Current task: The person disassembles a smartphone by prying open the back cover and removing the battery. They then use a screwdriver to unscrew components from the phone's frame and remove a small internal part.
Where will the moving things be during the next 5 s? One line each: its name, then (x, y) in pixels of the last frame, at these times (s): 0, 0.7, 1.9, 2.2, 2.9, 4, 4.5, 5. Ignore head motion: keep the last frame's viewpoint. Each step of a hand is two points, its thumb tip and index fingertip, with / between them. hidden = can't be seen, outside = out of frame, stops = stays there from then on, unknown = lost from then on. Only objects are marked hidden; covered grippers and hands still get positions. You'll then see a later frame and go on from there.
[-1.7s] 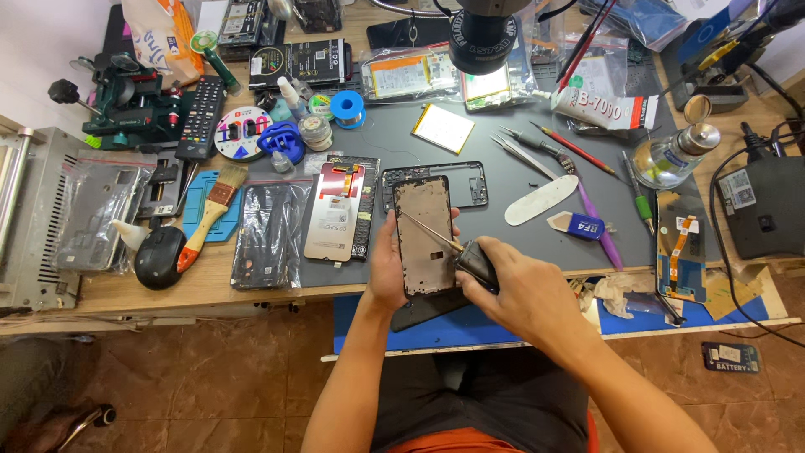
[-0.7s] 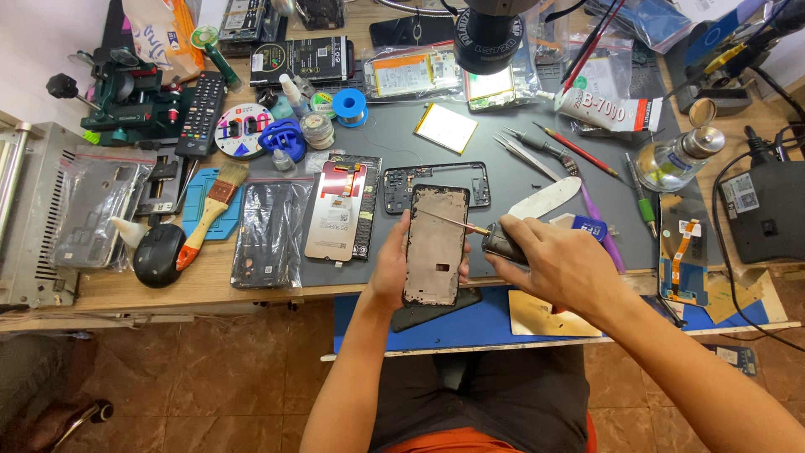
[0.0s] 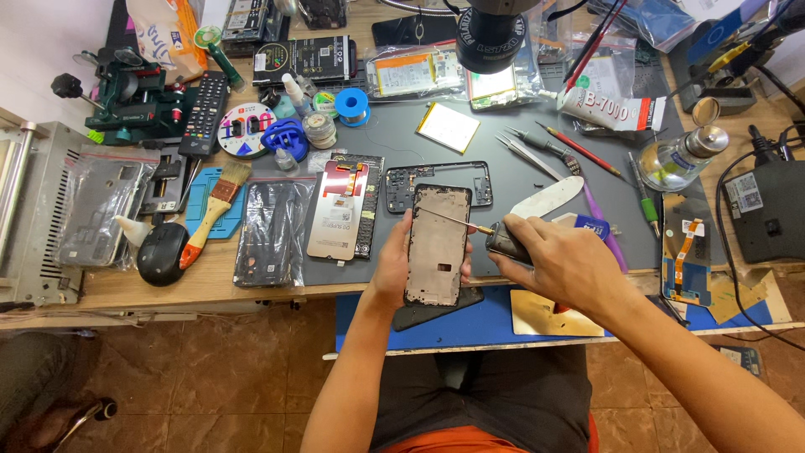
black electric rotary tool with thin metal shaft: (506, 242) (503, 242) (507, 237) (505, 240) (506, 235) (511, 226) (510, 236) (502, 242)
left hand: (409, 206)/(472, 242) (410, 206)/(472, 240) (410, 205)/(476, 242) (413, 206)/(474, 240) (411, 206)/(476, 240) (415, 206)/(477, 224) (417, 208)/(477, 223) (410, 204)/(471, 215)
right hand: (497, 262)/(505, 225) (496, 263)/(504, 227) (498, 257)/(509, 222) (498, 260)/(504, 224) (498, 253)/(506, 217) (501, 242)/(512, 205) (497, 251)/(508, 214) (492, 260)/(500, 225)

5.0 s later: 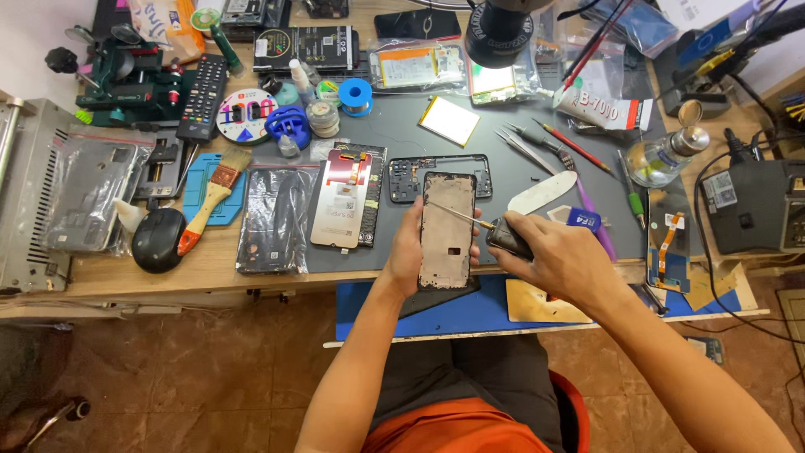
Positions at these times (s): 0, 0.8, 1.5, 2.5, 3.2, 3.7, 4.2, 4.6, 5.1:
phone frame with beige metal plate: (447, 232) (444, 225) (442, 225) (405, 201) (392, 194) stops
black electric rotary tool with thin metal shaft: (507, 237) (502, 266) (497, 266) (490, 289) (463, 301) stops
left hand: (419, 197)/(477, 209) (411, 198)/(469, 202) (409, 199)/(469, 202) (365, 195)/(413, 166) (350, 195)/(397, 160) stops
right hand: (497, 254)/(505, 220) (492, 280)/(502, 249) (488, 279)/(496, 249) (478, 304)/(492, 266) (453, 313)/(464, 279) stops

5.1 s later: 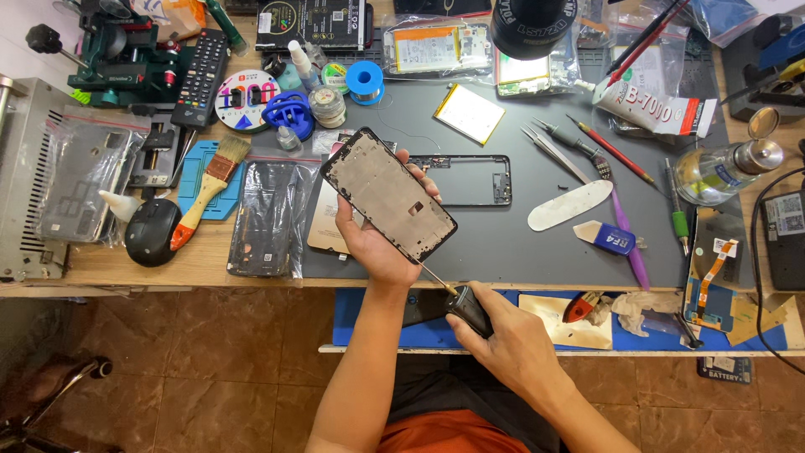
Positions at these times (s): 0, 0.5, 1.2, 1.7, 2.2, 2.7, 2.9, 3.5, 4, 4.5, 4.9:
black electric rotary tool with thin metal shaft: (468, 308) (468, 309) (468, 308) (467, 311) (462, 306) (462, 305) (462, 305) (461, 306) (453, 301) (447, 299) (445, 295)
right hand: (455, 322)/(471, 285) (454, 325)/(468, 288) (455, 324)/(469, 285) (454, 326)/(466, 287) (449, 321)/(465, 283) (450, 318)/(464, 282) (448, 320)/(465, 283) (448, 320)/(464, 283) (439, 315)/(455, 278) (434, 312)/(446, 278) (430, 309)/(444, 274)

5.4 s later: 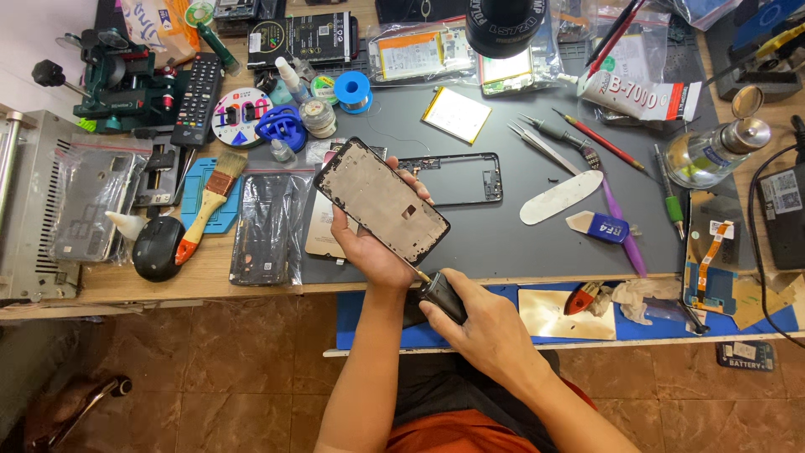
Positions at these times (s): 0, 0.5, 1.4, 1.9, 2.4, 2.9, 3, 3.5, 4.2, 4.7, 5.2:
black electric rotary tool with thin metal shaft: (441, 296) (440, 293) (436, 288) (432, 283) (430, 279) (429, 278) (433, 282) (430, 278) (487, 276) (485, 285) (482, 287)
right hand: (428, 308)/(440, 276) (426, 308)/(438, 276) (422, 303)/(437, 271) (418, 298)/(430, 272) (416, 295)/(428, 267) (414, 293)/(427, 261) (418, 298)/(432, 266) (416, 294)/(429, 263) (471, 282)/(486, 266) (469, 295)/(485, 276) (466, 297)/(481, 274)

